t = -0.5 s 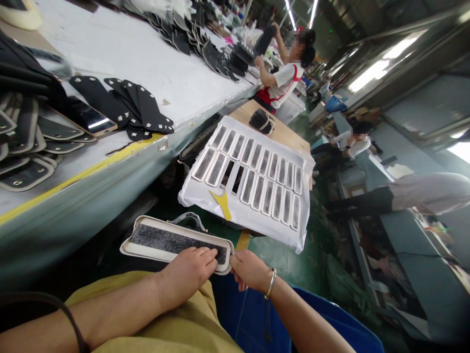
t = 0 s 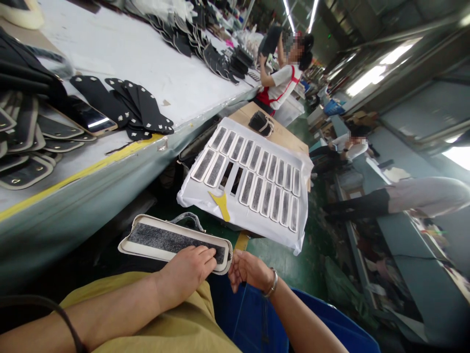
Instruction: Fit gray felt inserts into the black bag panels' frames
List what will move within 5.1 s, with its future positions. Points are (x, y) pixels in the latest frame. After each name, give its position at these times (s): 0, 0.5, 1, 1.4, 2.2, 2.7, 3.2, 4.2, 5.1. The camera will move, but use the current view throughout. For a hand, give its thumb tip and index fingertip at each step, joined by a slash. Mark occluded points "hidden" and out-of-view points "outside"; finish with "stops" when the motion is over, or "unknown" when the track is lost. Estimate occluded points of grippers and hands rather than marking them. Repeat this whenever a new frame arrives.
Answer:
black bag with cream-edged gray felt panel: (176, 244) (176, 243) (175, 243) (177, 245) (186, 247) (181, 249) (183, 251) (185, 259) (186, 253)
left hand: (207, 266)/(213, 266) (208, 264)/(213, 264) (209, 263)/(215, 264) (160, 216)/(164, 211) (139, 228)/(127, 223) (149, 218)/(141, 218) (207, 241)/(208, 244) (211, 247)/(217, 250) (199, 238)/(208, 242)
right hand: (233, 249)/(229, 273) (231, 253)/(229, 271) (222, 253)/(229, 268) (228, 248)/(227, 272) (224, 253)/(230, 268) (231, 254)/(235, 262) (226, 243)/(225, 247) (226, 250)/(227, 253) (216, 234)/(208, 237)

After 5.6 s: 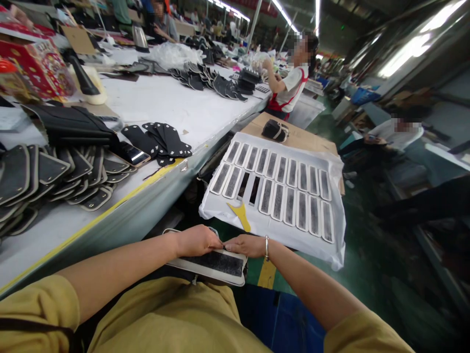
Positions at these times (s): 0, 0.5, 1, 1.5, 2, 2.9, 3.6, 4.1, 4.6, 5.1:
black bag with cream-edged gray felt panel: (206, 263) (200, 259) (200, 261) (200, 258) (198, 258) (197, 254) (196, 251) (197, 253) (199, 253) (199, 257)
left hand: (215, 249)/(223, 256) (198, 239)/(209, 245) (198, 244)/(206, 251) (188, 237)/(199, 241) (188, 239)/(197, 244) (172, 232)/(181, 237) (165, 230)/(174, 233) (166, 231)/(171, 235) (171, 230)/(180, 227) (194, 235)/(201, 240)
right hand: (224, 247)/(219, 253) (222, 246)/(215, 246) (212, 246)/(205, 245) (210, 242)/(203, 241) (199, 238)/(193, 239) (190, 234)/(185, 234) (179, 230)/(177, 231) (172, 230)/(170, 234) (209, 243)/(206, 234) (226, 235)/(217, 244)

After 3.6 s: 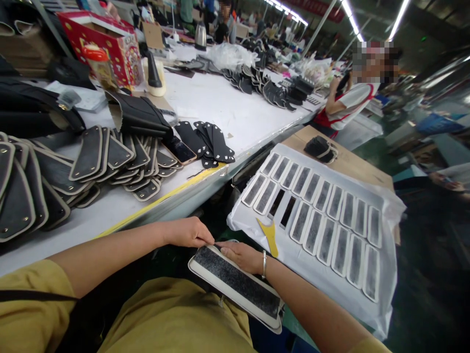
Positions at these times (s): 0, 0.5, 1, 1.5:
left hand: (207, 246)/(214, 250) (206, 246)/(209, 251) (213, 249)/(221, 245) (235, 260)/(239, 265)
right hand: (221, 250)/(213, 245) (212, 246)/(206, 247) (251, 275)/(241, 257) (271, 272)/(253, 274)

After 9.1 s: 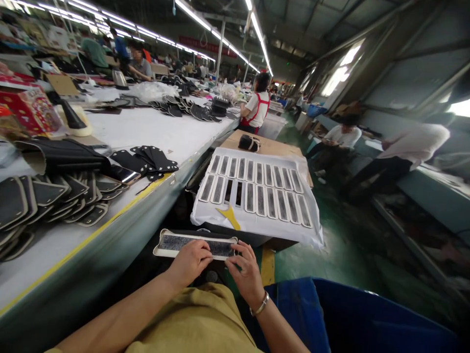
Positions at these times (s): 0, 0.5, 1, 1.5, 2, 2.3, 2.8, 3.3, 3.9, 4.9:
left hand: (211, 258)/(213, 262) (213, 260)/(214, 262) (213, 256)/(212, 261) (212, 258)/(210, 261) (214, 262)/(216, 258) (213, 261)/(216, 257) (214, 258)/(213, 263) (212, 258)/(211, 263) (214, 255)/(210, 256) (193, 254)/(192, 254)
right hand: (229, 261)/(227, 263) (232, 261)/(229, 263) (232, 260)/(229, 264) (231, 261)/(229, 265) (230, 261)/(229, 264) (231, 262)/(227, 261) (229, 262)/(227, 264) (230, 261)/(227, 262) (228, 256)/(228, 260) (216, 282)/(210, 263)

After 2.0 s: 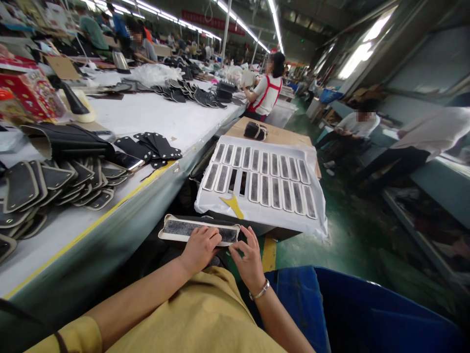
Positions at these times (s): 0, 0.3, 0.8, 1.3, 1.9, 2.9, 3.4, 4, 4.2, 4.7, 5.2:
left hand: (217, 248)/(219, 244) (215, 247)/(219, 243) (217, 244)/(216, 249) (215, 244)/(214, 248) (217, 241)/(214, 241) (196, 239)/(196, 239) (196, 238)/(193, 241) (174, 232)/(173, 234) (173, 231)/(171, 234) (170, 231)/(169, 233) (159, 230)/(159, 233)
right hand: (233, 247)/(231, 250) (234, 248)/(230, 247) (231, 247)/(229, 249) (232, 247)/(229, 248) (231, 242)/(231, 246) (219, 266)/(213, 248) (213, 264)/(209, 246) (200, 255)/(199, 237) (195, 254)/(197, 235) (182, 250)/(185, 231) (174, 248)/(176, 228)

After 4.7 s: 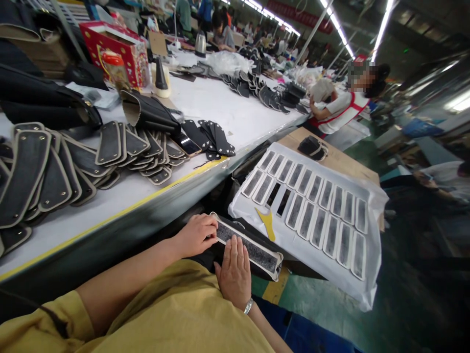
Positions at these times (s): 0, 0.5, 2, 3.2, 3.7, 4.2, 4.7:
left hand: (215, 238)/(213, 240) (206, 232)/(205, 236) (217, 242)/(233, 217) (268, 284)/(273, 274) (266, 283)/(274, 272) (262, 279)/(274, 271) (260, 278)/(281, 261)
right hand: (218, 261)/(228, 242) (212, 255)/(220, 236) (214, 264)/(217, 243) (283, 289)/(275, 287) (279, 282)/(284, 271) unknown

